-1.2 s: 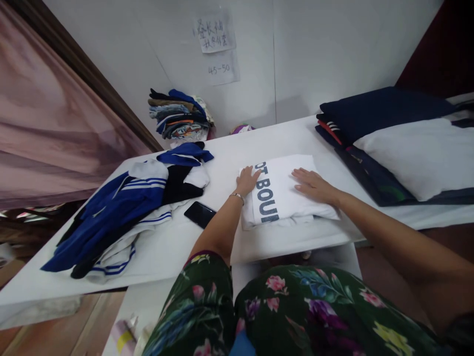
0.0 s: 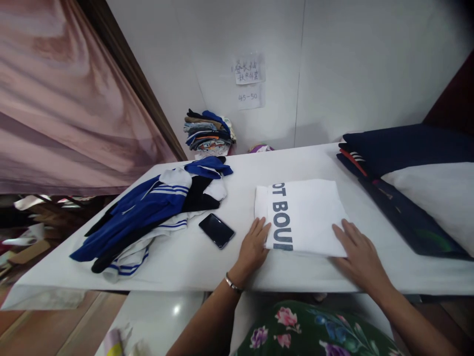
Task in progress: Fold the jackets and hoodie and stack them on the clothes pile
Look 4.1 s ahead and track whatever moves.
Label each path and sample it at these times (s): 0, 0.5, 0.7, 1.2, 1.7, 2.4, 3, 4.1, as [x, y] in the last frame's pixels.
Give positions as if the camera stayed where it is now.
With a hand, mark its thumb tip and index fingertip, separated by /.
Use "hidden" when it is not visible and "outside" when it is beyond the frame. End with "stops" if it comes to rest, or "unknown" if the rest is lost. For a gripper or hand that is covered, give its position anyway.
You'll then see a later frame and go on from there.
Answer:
left hand: [266, 244]/[272, 225] [262, 252]/[267, 226] [263, 232]/[261, 214] [264, 189]/[265, 188] [260, 189]/[261, 187] [283, 197]/[280, 190] [266, 194]/[268, 192] [256, 223]/[264, 208]
right hand: [334, 250]/[334, 225] [343, 255]/[340, 231] [349, 258]/[342, 231] [324, 245]/[318, 224] [325, 246]/[320, 224] [310, 210]/[309, 198] [331, 210]/[326, 201] [345, 228]/[333, 212]

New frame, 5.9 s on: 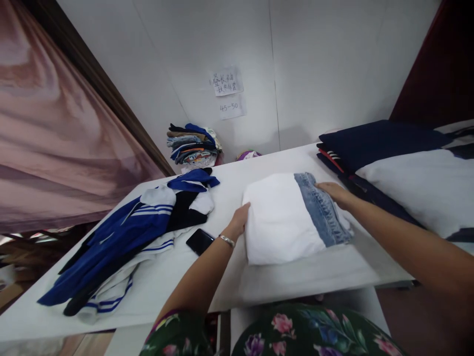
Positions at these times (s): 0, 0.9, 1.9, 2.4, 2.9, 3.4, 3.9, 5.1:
left hand: [249, 201]/[253, 205] [283, 222]/[273, 207] [283, 222]/[274, 207] [283, 221]/[274, 207] [283, 221]/[274, 207] [283, 220]/[273, 206] [299, 219]/[288, 204] [312, 208]/[303, 195]

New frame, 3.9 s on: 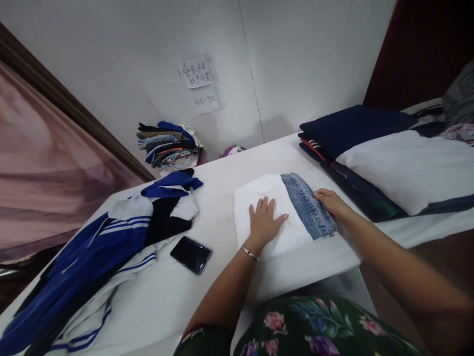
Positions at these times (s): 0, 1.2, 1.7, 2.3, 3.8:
left hand: [286, 214]/[274, 200] [298, 201]/[288, 189] [298, 202]/[289, 189] [298, 203]/[289, 189] [260, 207]/[250, 199]
right hand: [310, 192]/[312, 197] [307, 186]/[309, 193] [326, 221]/[326, 220] [318, 220]/[312, 200] [284, 205]/[284, 190]

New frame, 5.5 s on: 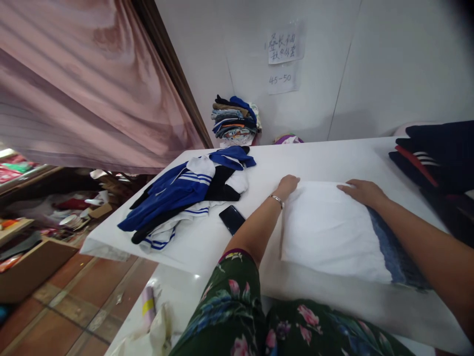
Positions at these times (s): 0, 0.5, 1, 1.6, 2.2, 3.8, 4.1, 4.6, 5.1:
white hoodie with lettering and denim hem: [341, 229] [339, 228] [340, 227] [341, 226] [347, 227] [335, 225] [336, 227] [334, 227] [330, 221]
left hand: [298, 180]/[297, 180] [301, 191]/[295, 183] [295, 199]/[287, 193] [301, 264]/[304, 238] [311, 254]/[310, 230] [297, 203]/[287, 196] [294, 199]/[291, 201] [291, 198]/[294, 203] [289, 198]/[291, 200]
right hand: [339, 186]/[345, 186] [340, 192]/[341, 183] [351, 206]/[349, 193] [379, 277]/[359, 257] [364, 275]/[351, 246] unknown

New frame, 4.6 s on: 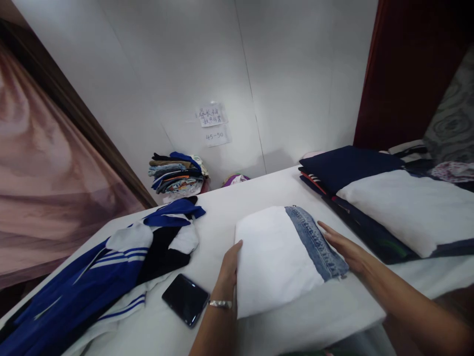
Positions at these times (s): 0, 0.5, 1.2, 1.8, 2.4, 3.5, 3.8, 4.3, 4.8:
white hoodie with lettering and denim hem: [284, 254] [279, 250] [281, 251] [283, 249] [283, 249] [282, 244] stops
left hand: [243, 241]/[247, 244] [241, 242]/[244, 243] [270, 265]/[260, 246] [268, 265]/[259, 246] [269, 264]/[260, 246] [296, 249]/[286, 232] stops
right hand: [322, 232]/[317, 221] [313, 236]/[312, 217] [328, 258]/[330, 263] [327, 248]/[325, 251] [321, 238]/[323, 240] [310, 222]/[317, 229] [316, 230]/[317, 233] [336, 260]/[331, 253] [332, 256]/[335, 261]

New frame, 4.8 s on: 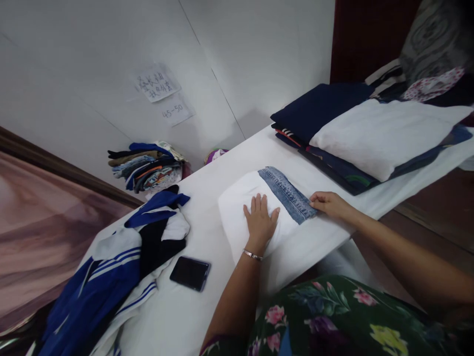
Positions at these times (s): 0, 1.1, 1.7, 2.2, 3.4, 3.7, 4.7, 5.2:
white hoodie with lettering and denim hem: [263, 207] [264, 210] [260, 212] [262, 215] [264, 223] [265, 226] [393, 101] [381, 119]
right hand: [307, 205]/[310, 207] [284, 184]/[292, 188] [262, 199]/[258, 187] [272, 196]/[270, 183] [299, 209]/[299, 186] [306, 206]/[298, 191] outside [451, 91]/[456, 78]

